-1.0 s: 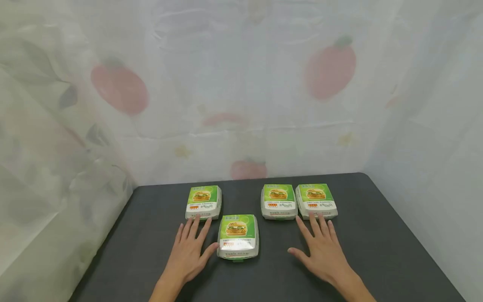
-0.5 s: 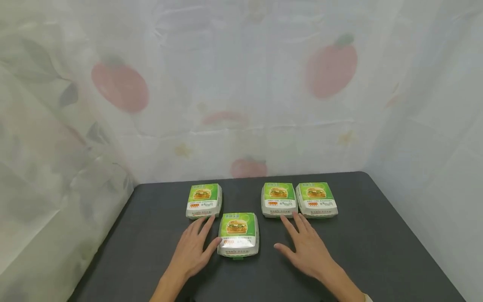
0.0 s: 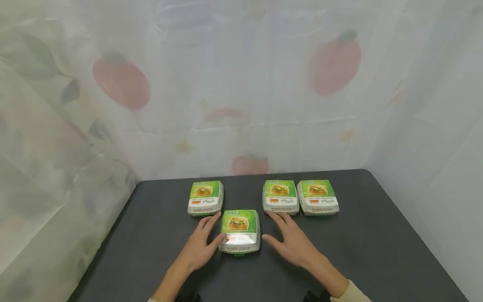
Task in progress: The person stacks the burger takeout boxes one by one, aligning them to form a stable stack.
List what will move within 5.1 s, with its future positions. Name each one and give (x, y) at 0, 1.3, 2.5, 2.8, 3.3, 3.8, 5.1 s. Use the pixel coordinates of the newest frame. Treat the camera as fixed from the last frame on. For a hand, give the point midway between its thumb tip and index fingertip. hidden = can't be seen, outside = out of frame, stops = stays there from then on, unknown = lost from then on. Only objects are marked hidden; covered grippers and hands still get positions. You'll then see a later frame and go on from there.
green and white burger box: (240, 232) (242, 231) (270, 240) (272, 244) stops
left hand: (218, 225) (227, 224) (254, 233) (256, 237) (251, 235) (234, 226) (196, 191)
right hand: (260, 225) (248, 223) (277, 231) (279, 235) stops

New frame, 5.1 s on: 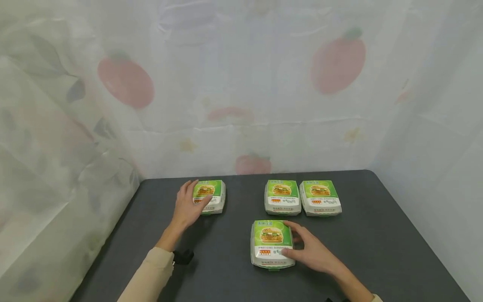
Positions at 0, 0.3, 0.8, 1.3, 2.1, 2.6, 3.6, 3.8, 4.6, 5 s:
green and white burger box: (208, 197) (208, 197) (208, 197) (210, 197) (215, 194) (222, 195) (240, 206) (243, 210) (254, 223) (254, 223)
left hand: (198, 189) (197, 192) (197, 196) (199, 197) (204, 195) (211, 196) (229, 207) (232, 211) (244, 224) (245, 224)

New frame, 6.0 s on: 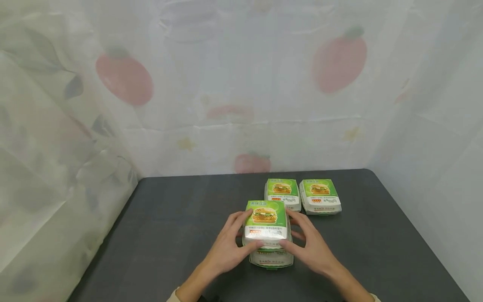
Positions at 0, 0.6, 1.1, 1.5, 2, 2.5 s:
right hand: (277, 225) (282, 229) (291, 225) (302, 212) (312, 196) (320, 191)

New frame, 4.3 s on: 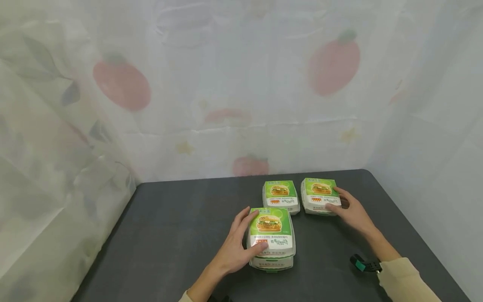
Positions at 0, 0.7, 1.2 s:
green and white burger box: (321, 195) (322, 188) (318, 185)

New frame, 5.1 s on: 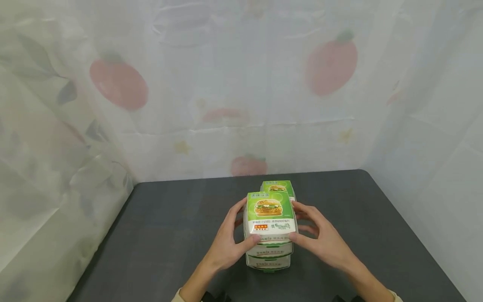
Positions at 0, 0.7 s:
right hand: (287, 219) (297, 203)

